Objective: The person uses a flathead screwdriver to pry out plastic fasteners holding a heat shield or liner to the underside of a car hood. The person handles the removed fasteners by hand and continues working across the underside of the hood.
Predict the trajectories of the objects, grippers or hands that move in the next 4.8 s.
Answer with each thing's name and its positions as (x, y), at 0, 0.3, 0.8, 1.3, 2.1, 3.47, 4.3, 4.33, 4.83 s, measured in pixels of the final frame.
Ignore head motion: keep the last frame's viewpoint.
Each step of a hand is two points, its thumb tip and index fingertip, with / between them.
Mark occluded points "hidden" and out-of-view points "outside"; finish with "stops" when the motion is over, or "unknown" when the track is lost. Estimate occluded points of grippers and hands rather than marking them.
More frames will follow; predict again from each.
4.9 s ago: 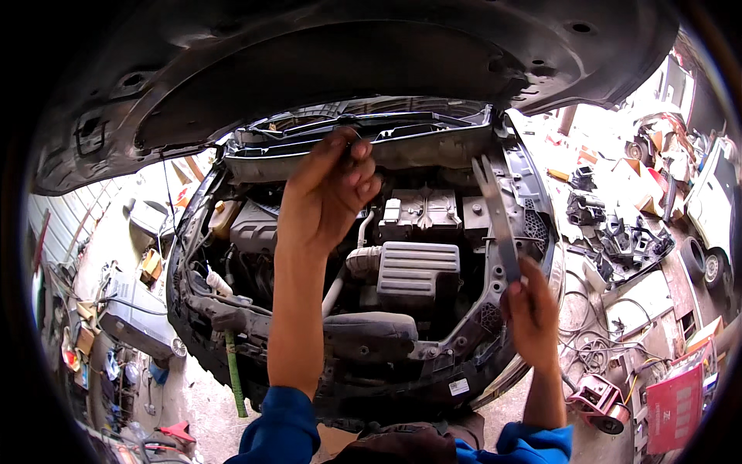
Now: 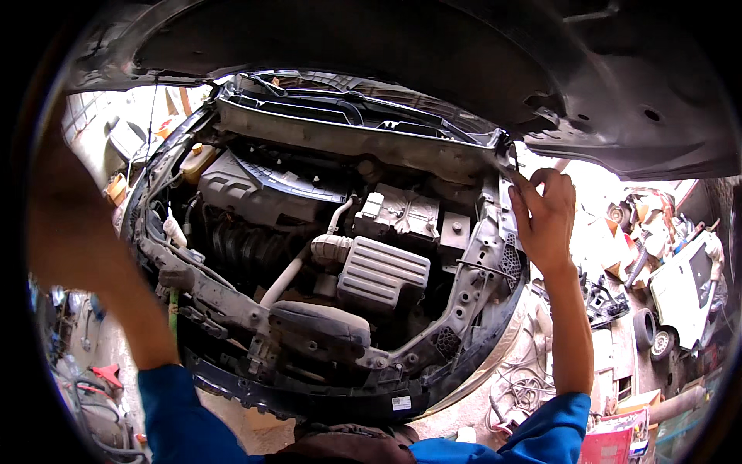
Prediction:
flat metal forked pry tool: (510, 175) (527, 153) (526, 137) (554, 120) (589, 103) (566, 105) (550, 84) (551, 82) (539, 77)
left hand: (66, 131)/(72, 114) (466, 211)/(474, 232) (541, 183)/(531, 189) (579, 139)/(568, 183) (612, 88)/(615, 148) (566, 85)/(575, 108) (521, 57)/(551, 76) (522, 58)/(552, 77) (517, 58)/(545, 75)
right hand: (520, 191)/(520, 173) (525, 180)/(515, 148) (520, 114)/(506, 83) (529, 96)/(518, 73) (709, 176)/(695, 110) (579, 133)/(591, 115) (568, 105)/(581, 126) (569, 106)/(580, 127) (565, 112)/(573, 122)

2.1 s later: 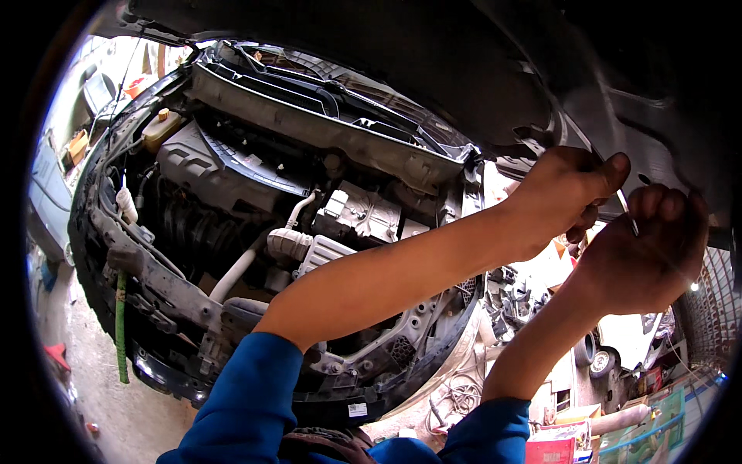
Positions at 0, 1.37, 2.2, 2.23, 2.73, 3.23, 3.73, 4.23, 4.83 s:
flat metal forked pry tool: (598, 160) (568, 150) (554, 124) (555, 122) (541, 112) (534, 116) (534, 142) (527, 158) (532, 139)
left hand: (624, 154)/(610, 204) (572, 130)/(574, 153) (533, 92)/(556, 116) (534, 92)/(557, 117) (528, 91)/(550, 114) (534, 92)/(543, 113) (542, 100)/(542, 114) (539, 107)/(543, 111) (534, 89)/(537, 109)
right hand: (688, 246)/(689, 188) (576, 180)/(590, 165) (568, 148)/(573, 169) (568, 149)/(572, 170) (557, 150)/(560, 160) (545, 143)/(534, 147) (547, 154)/(520, 172) (537, 176)/(512, 160) (535, 167)/(525, 165)

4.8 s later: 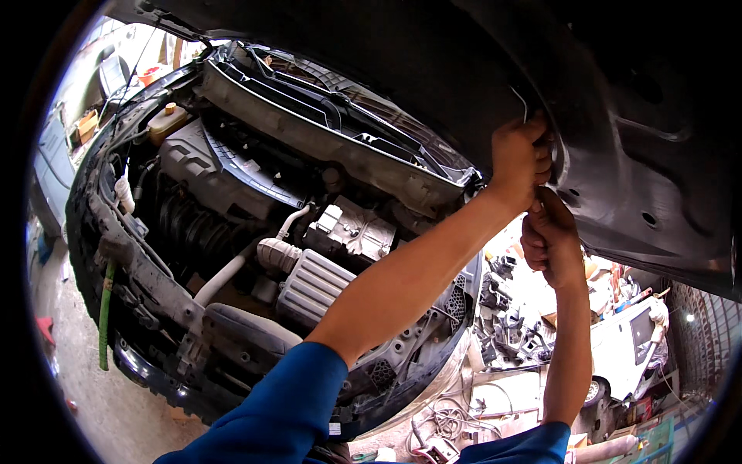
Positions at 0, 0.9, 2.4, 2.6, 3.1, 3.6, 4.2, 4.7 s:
flat metal forked pry tool: (534, 168) (550, 170) (534, 174) (533, 172) (533, 174) (520, 174) (510, 162) (535, 165)
left hand: (541, 115)/(542, 137) (539, 112)/(551, 122) (506, 82)/(528, 99) (505, 82)/(527, 97) (502, 88)/(516, 114) (500, 72)/(523, 88) (501, 72)/(524, 84) (503, 74)/(533, 99)
right hand: (535, 199)/(525, 196) (558, 202)/(556, 199) (527, 188)/(543, 199) (528, 185)/(541, 194) (523, 187)/(535, 196) (511, 232)/(520, 212) (486, 201)/(495, 214) (536, 193)/(541, 218)

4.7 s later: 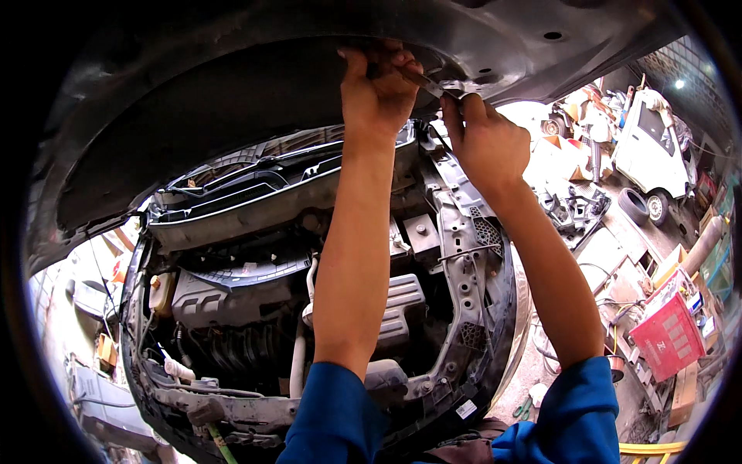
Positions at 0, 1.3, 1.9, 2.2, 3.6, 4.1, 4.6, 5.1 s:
flat metal forked pry tool: (427, 84) (354, 115) (476, 312) (510, 343) (483, 321) (481, 321) (482, 313) (480, 313)
black plastic fastener: hidden (282, 127) (422, 295) (384, 314) (338, 252) hidden hidden hidden
left hand: (339, 44)/(376, 39) (251, 142)/(275, 111) (395, 296)/(429, 300) (368, 312)/(392, 308) (347, 258)/(339, 248) (341, 255)/(333, 242) (233, 184)/(209, 157) (205, 128)/(186, 70)
right hand: (447, 103)/(471, 117) (374, 121)/(398, 115) (496, 331)/(500, 332) (520, 363)/(519, 368) (498, 327)/(502, 328) (496, 327)/(500, 327) stops

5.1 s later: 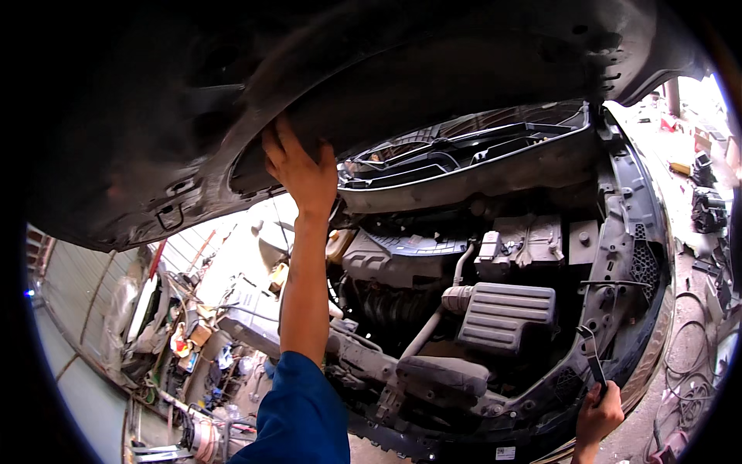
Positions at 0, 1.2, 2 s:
flat metal forked pry tool: (595, 364) (596, 359) (594, 347)
dark hood insulation liner: (406, 84) (406, 115) (389, 123)
left hand: (320, 142)/(279, 112) (322, 167)/(307, 142) (333, 182)/(312, 149)

